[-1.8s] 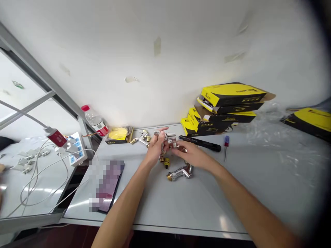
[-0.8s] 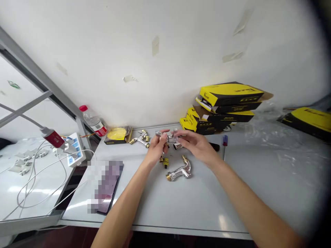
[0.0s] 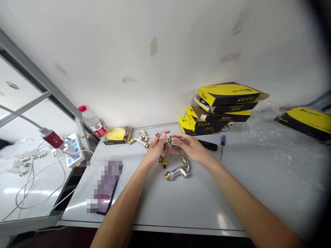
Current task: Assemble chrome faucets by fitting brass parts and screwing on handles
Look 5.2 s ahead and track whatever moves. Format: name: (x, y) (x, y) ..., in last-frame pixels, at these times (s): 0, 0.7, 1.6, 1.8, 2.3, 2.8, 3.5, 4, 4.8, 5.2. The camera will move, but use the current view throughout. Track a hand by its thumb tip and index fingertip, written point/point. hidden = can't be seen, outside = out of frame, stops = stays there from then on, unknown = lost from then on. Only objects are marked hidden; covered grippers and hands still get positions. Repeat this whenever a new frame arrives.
chrome faucet body: (162, 141) (157, 139) (154, 151) hidden hidden hidden hidden hidden hidden hidden
chrome lever handle: (174, 141) hidden (185, 129) (169, 137) (157, 134) (156, 133) (153, 133) (154, 133) (159, 136) (159, 136)
black wrench: (204, 144) (204, 144) (204, 144) (204, 144) (194, 140) (192, 138) (182, 138) stops
blue and red screwdriver: (223, 143) (223, 143) (223, 143) (223, 143) (223, 143) (223, 143) (223, 143) (226, 144) (190, 136) (185, 138)
left hand: (166, 133)/(170, 132) (159, 140)/(159, 138) (160, 136)/(158, 139) (172, 137)/(171, 137) (158, 131)/(160, 130) (154, 130)/(158, 131) (151, 129)/(155, 129) (152, 129)/(156, 130) (161, 133)/(163, 136) (162, 133)/(164, 136)

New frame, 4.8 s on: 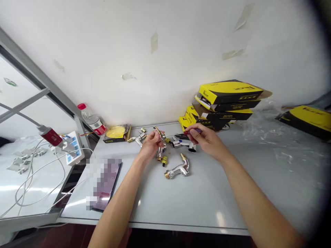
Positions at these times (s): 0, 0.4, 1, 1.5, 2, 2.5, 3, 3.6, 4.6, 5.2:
chrome lever handle: (158, 134) (158, 134) (161, 136) (157, 134) (158, 135) (158, 135) (162, 136) (163, 136) (176, 138) (202, 153)
blue and red screwdriver: (188, 132) (184, 135) (186, 139) (184, 137) (183, 137) (182, 138) (187, 139) (191, 139) (191, 137) (207, 133)
right hand: (188, 129)/(186, 132) (187, 131)/(185, 135) (187, 137)/(186, 143) (186, 136)/(183, 140) (186, 135)/(182, 138) (183, 137)/(180, 138) (183, 139)/(179, 135) (191, 138)/(186, 139) (179, 141)/(189, 140) (205, 137)/(205, 138)

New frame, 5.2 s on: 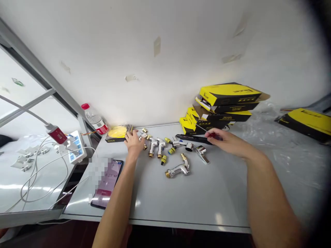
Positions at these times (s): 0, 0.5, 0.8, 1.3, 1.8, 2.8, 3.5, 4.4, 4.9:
blue and red screwdriver: (208, 132) (209, 144) (218, 151) stops
chrome faucet body: (141, 138) (143, 139) (145, 135) (175, 137) (176, 137) (178, 137) (193, 129) (189, 134) (188, 134)
chrome lever handle: (145, 134) (146, 134) (147, 127) (182, 129) (183, 128) (185, 128) (199, 121) (197, 127) (196, 127)
chrome faucet body: (179, 169) (179, 169) (179, 169) (179, 169) (179, 169) (179, 169) (179, 169) (172, 147) (172, 143)
left hand: (141, 138)/(138, 132) (143, 140)/(142, 134) (147, 134)/(146, 126) (171, 137)/(164, 122) (166, 135)/(168, 132) (170, 135)/(171, 135) (182, 156)/(183, 152) (172, 143)/(175, 135) (171, 148)/(172, 146)
right hand: (206, 138)/(205, 139) (207, 147)/(205, 144) (197, 137)/(197, 135) (177, 140)/(173, 138) (177, 139)/(176, 136) (178, 138)/(177, 133) (188, 131)/(189, 131) (179, 140)/(183, 144) (179, 142)/(181, 144)

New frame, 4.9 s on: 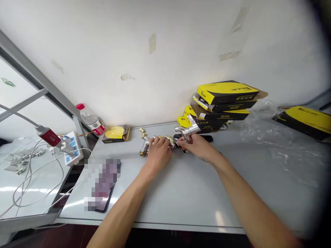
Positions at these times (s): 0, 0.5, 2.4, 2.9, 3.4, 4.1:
chrome faucet body: (185, 134) (184, 133) (189, 134) (182, 135) (180, 137) (173, 134)
chrome lever handle: (193, 127) (195, 126) (201, 125) (193, 129) (188, 129) (180, 127)
chrome faucet body: (169, 143) (170, 143) (175, 142) (173, 145) (170, 154) (169, 160)
left hand: (169, 148)/(170, 146) (174, 145)/(171, 137) (168, 136)/(171, 146) (172, 143)/(173, 137) (173, 146)/(174, 141) (173, 143)/(172, 137)
right hand: (177, 142)/(178, 144) (172, 140)/(180, 143) (181, 142)/(191, 142) (172, 143)/(180, 145) (174, 144)/(177, 142) (175, 139)/(173, 138)

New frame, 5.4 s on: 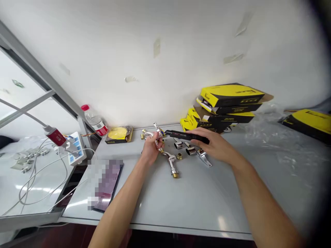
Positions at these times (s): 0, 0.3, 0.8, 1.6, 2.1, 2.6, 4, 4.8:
black wrench: (187, 136) (187, 136) (187, 136) (186, 136) (187, 137) (186, 137) (173, 137) (201, 139)
right hand: (190, 139)/(184, 134) (190, 139)/(184, 135) (190, 138)/(184, 134) (189, 139)/(183, 134) (190, 139)/(184, 134) (191, 139)/(184, 135) (175, 141)/(171, 135) (203, 134)/(203, 131)

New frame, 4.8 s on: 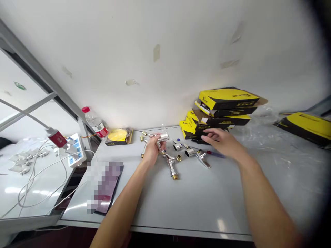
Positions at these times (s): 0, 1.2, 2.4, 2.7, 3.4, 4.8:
black wrench: (201, 141) (220, 141) stops
blue and red screwdriver: (212, 153) (212, 153) (212, 153) (212, 153) (212, 153) (191, 141)
chrome faucet body: (156, 141) (162, 143) (164, 143) (162, 145) hidden (160, 153)
chrome lever handle: (163, 135) (168, 137) (177, 143) (191, 133) (172, 142) (161, 138)
left hand: (160, 134)/(162, 136) (163, 133)/(168, 134) (168, 136)/(171, 135) (170, 141)/(164, 150) (168, 135)/(169, 138) (159, 133)/(162, 141)
right hand: (202, 136)/(203, 133) (185, 139)/(182, 142) (174, 142)/(173, 139) (188, 134)/(189, 130) (173, 147)/(171, 141) (186, 141)/(180, 142)

